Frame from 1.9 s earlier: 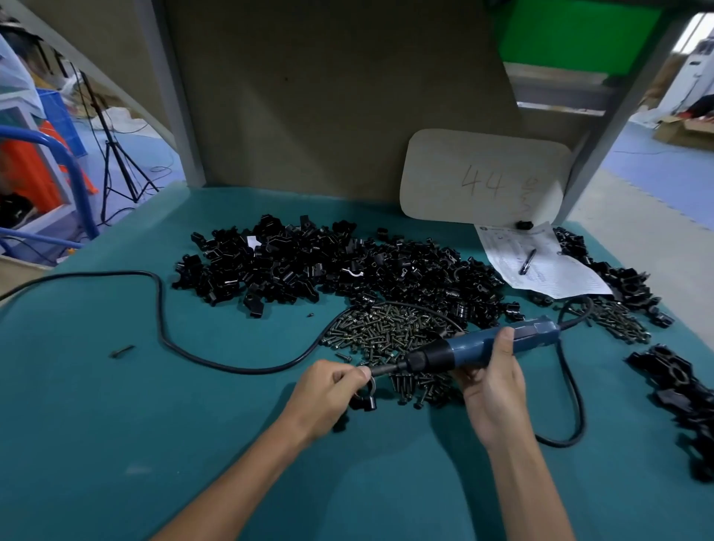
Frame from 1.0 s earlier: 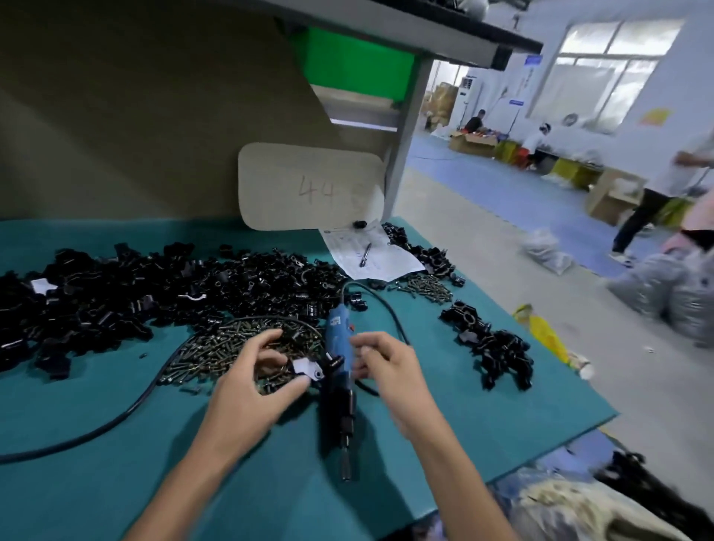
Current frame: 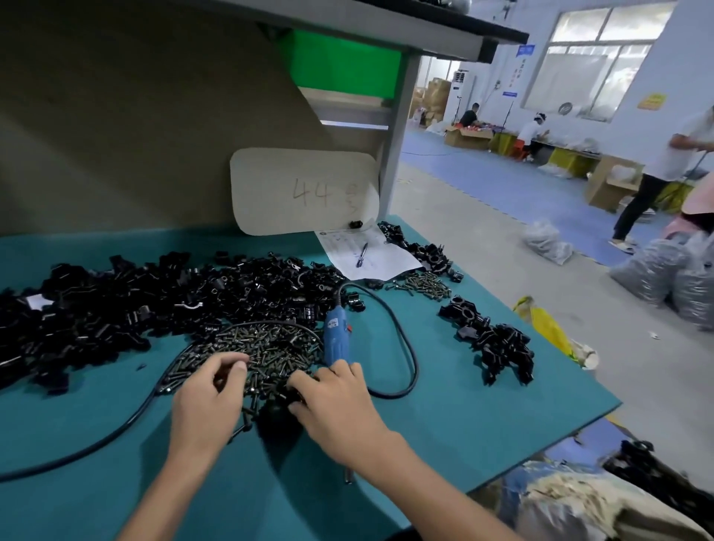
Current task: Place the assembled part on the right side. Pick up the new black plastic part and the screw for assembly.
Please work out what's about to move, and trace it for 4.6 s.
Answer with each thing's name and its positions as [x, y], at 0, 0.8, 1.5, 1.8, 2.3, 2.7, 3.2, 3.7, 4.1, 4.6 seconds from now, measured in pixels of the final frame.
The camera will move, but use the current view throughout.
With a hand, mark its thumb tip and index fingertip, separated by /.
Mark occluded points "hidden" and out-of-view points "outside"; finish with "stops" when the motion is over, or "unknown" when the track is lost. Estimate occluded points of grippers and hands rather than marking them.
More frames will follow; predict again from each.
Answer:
assembled black clamp: [279, 415] [494, 325] hidden hidden hidden hidden hidden hidden hidden hidden
black plastic clamp half: hidden hidden hidden hidden [137, 330] [186, 371] [195, 382] [190, 381] [212, 375] [218, 367]
black plastic clamp half: hidden hidden hidden hidden [285, 288] [259, 345] [249, 352] [244, 353] [230, 361] [235, 353]
left hand: [240, 365]/[248, 361] [226, 362]/[234, 358] [148, 350]/[122, 322] [148, 344]/[121, 319] [129, 305]/[138, 316] [204, 382]/[192, 359] [212, 395]/[208, 375] [225, 377]/[222, 366] [229, 373]/[228, 332] [232, 368]/[235, 328]
right hand: [294, 400]/[298, 382] [495, 310]/[498, 310] [274, 309]/[264, 296] [265, 302]/[272, 296] [272, 283]/[285, 290] [252, 350]/[251, 335] [250, 358]/[239, 340] [239, 362]/[232, 345] [235, 366]/[224, 356] [242, 357]/[238, 354]

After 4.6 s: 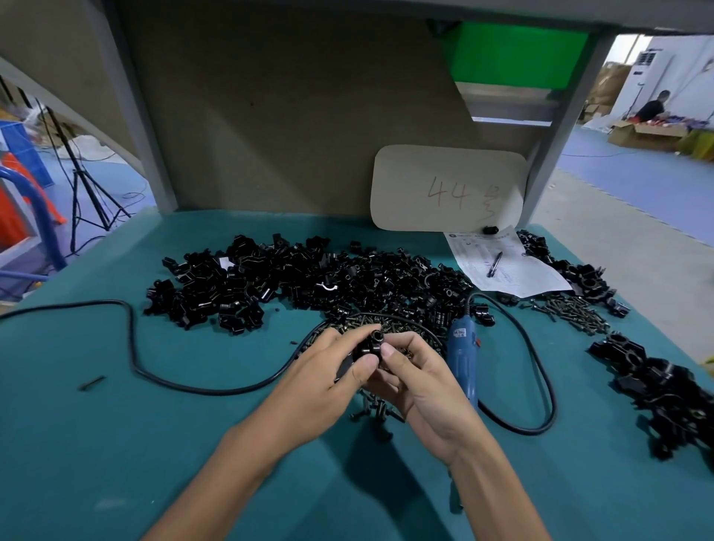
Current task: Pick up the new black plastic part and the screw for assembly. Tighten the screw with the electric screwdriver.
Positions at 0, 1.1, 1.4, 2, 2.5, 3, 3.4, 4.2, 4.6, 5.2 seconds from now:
blue electric screwdriver: [465, 388] [465, 388] [465, 388] [465, 388] [465, 388] [465, 388] [459, 396] [452, 351] [444, 349] [442, 353]
black plastic clamp half: [359, 351] [357, 353] [338, 357] [332, 371] [333, 372] [332, 374] [334, 374] stops
black plastic clamp half: [374, 342] [366, 346] [344, 351] [337, 365] [340, 366] [339, 369] [340, 369] stops
left hand: [373, 356]/[377, 319] [369, 359]/[373, 331] [351, 360]/[345, 337] [340, 377]/[334, 352] [340, 377]/[335, 353] [341, 378]/[339, 359] [342, 378]/[337, 355] [345, 380]/[342, 356] [346, 382]/[344, 361] [345, 383]/[343, 365]
right hand: [381, 348]/[375, 344] [372, 350]/[370, 348] [375, 357]/[370, 354] [369, 384]/[367, 389] [369, 364]/[350, 358] [352, 369]/[345, 366] [439, 354]/[474, 331] [480, 322]/[468, 337] [473, 326]/[460, 337] [472, 329]/[455, 333]

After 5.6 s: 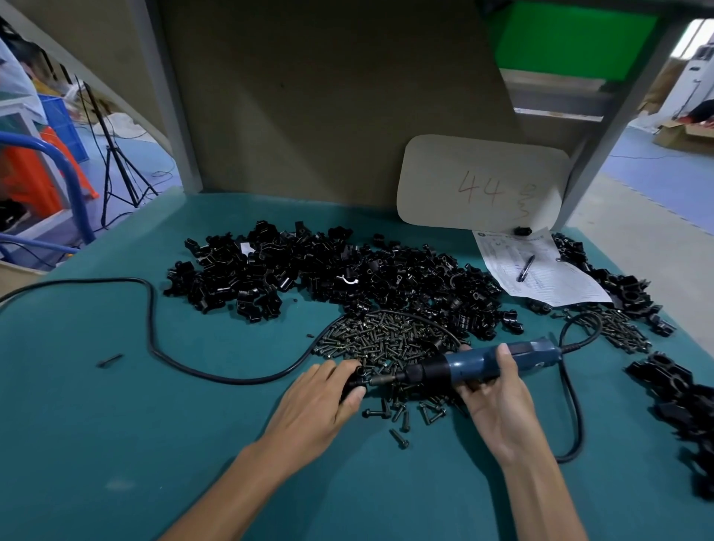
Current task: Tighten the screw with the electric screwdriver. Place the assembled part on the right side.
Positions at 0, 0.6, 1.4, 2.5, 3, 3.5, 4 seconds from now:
blue electric screwdriver: [467, 366] [466, 367] [465, 367] [482, 354] [540, 414] [530, 424] [530, 424]
black plastic clamp half: [351, 382] [351, 383] [354, 380] [352, 389] [340, 376] [338, 389] [344, 390]
black plastic clamp half: [359, 377] [358, 378] [360, 376] [361, 393] [349, 376] [347, 388] [353, 385]
left hand: [363, 385]/[362, 365] [363, 386]/[361, 368] [364, 386]/[359, 365] [358, 379]/[361, 390] [343, 355]/[346, 343] [341, 356]/[343, 348] [351, 360]/[345, 372]
right hand: [496, 344]/[477, 345] [497, 347]/[472, 347] [499, 347]/[468, 348] [527, 332]/[495, 332] [507, 389]/[545, 377] [372, 410]/[370, 384] [356, 374]/[352, 367]

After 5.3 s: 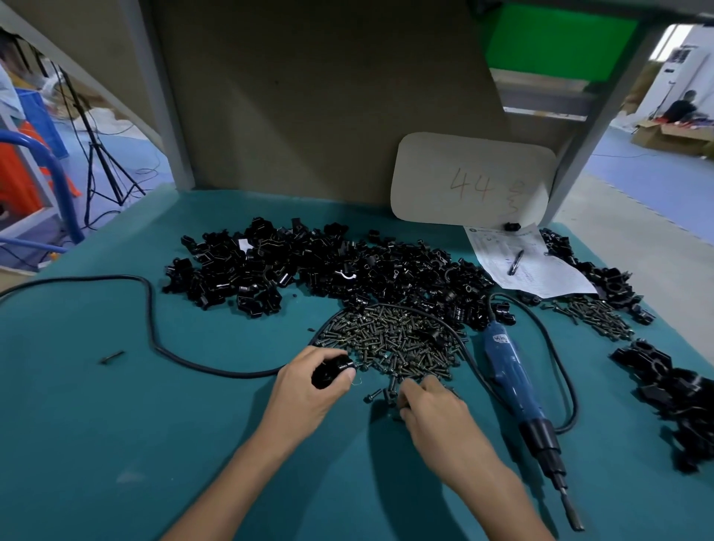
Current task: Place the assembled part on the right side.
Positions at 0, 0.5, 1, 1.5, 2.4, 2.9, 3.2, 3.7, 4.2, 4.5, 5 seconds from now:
blue electric screwdriver: [525, 406] [525, 406] [525, 406] [525, 406] [523, 401] [476, 350] [470, 348] [459, 350] [456, 350] [456, 347] [460, 357]
black plastic clamp half: [328, 374] [333, 376] [335, 379] [334, 377] [333, 377] [333, 379] [333, 379] [335, 383] [336, 385] [336, 383] [340, 388]
black plastic clamp half: [337, 366] [341, 368] [343, 371] [343, 369] [342, 369] [342, 371] [343, 372] [345, 375] [347, 378] [346, 375] [350, 381]
dark metal screw: hidden [377, 366] [358, 366] [359, 368] [354, 370] [357, 371] [359, 371] [365, 374] [366, 377] [365, 374] [366, 382]
left hand: [351, 370]/[349, 359] [355, 374]/[351, 365] [357, 377]/[354, 366] [357, 377]/[352, 365] [357, 376]/[351, 368] [356, 379]/[352, 370] [357, 380]/[355, 369] [359, 383]/[358, 372] [361, 386]/[360, 373] [360, 384]/[359, 372] [363, 391]/[361, 372]
right hand: [406, 403]/[401, 403] [382, 364]/[377, 370] [362, 365]/[352, 360] [365, 361]/[363, 370] [481, 370]/[513, 353] [488, 335]/[477, 337] [471, 335]/[471, 338] [464, 337]/[458, 339] [460, 336]/[454, 335] [459, 334]/[452, 334] [492, 332]/[467, 332]

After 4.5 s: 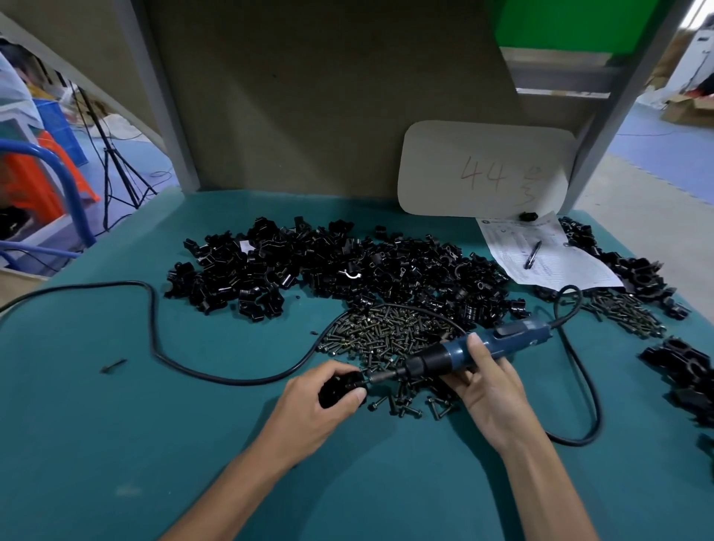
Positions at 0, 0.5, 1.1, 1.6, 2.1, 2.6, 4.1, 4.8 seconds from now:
blue electric screwdriver: [463, 354] [468, 363] [467, 362] [466, 362] [465, 362] [465, 354] [466, 356] [483, 348]
black plastic clamp half: [337, 390] [342, 396] [341, 394] [342, 394] [342, 394] [343, 393] [342, 378] [352, 393]
black plastic clamp half: [348, 383] [353, 388] [353, 385] [352, 385] [353, 385] [353, 399] [351, 369] [364, 389]
left hand: [362, 391]/[361, 379] [366, 399]/[364, 379] [366, 395]/[362, 373] [367, 395]/[362, 372] [368, 396]/[363, 372] [358, 380]/[365, 375] [369, 380]/[369, 358] [371, 369]/[377, 379]
right hand: [469, 337]/[462, 336] [504, 334]/[478, 333] [504, 333]/[477, 332] [503, 333]/[475, 331] [503, 333]/[473, 332] [502, 331]/[469, 327] [515, 335]/[471, 329] [539, 327]/[493, 322]

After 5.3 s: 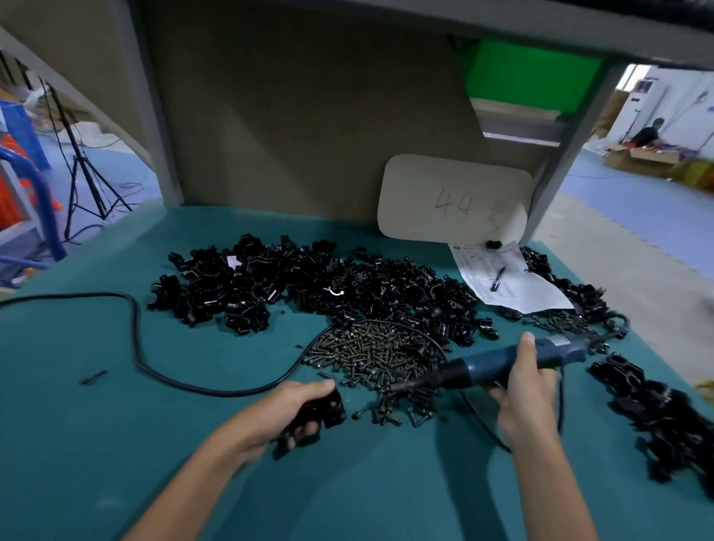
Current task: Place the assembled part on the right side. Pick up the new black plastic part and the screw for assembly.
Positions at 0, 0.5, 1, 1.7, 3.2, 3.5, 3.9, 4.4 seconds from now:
blue electric screwdriver: [486, 367] [489, 422] stops
black plastic clamp half: [312, 415] [405, 371] outside hidden hidden hidden hidden hidden
black plastic clamp half: [329, 409] [420, 366] outside hidden hidden hidden hidden hidden
black plastic clamp half: hidden hidden hidden [255, 314] [317, 354] [308, 359] [340, 359] [335, 369]
black plastic clamp half: hidden hidden hidden hidden [380, 358] [361, 368] [364, 367] [367, 360]
left hand: [336, 379]/[337, 411] [427, 377]/[431, 351] [372, 363]/[377, 347] [270, 334]/[255, 301] [332, 357]/[335, 342] [326, 351]/[331, 347] [344, 371]/[343, 368] [352, 374]/[348, 354]
right hand: [522, 333]/[517, 345] [445, 368]/[450, 344] outside [477, 337]/[467, 322] [376, 362]/[379, 338] [360, 368]/[356, 351] [367, 367]/[362, 344] [372, 364]/[363, 342]

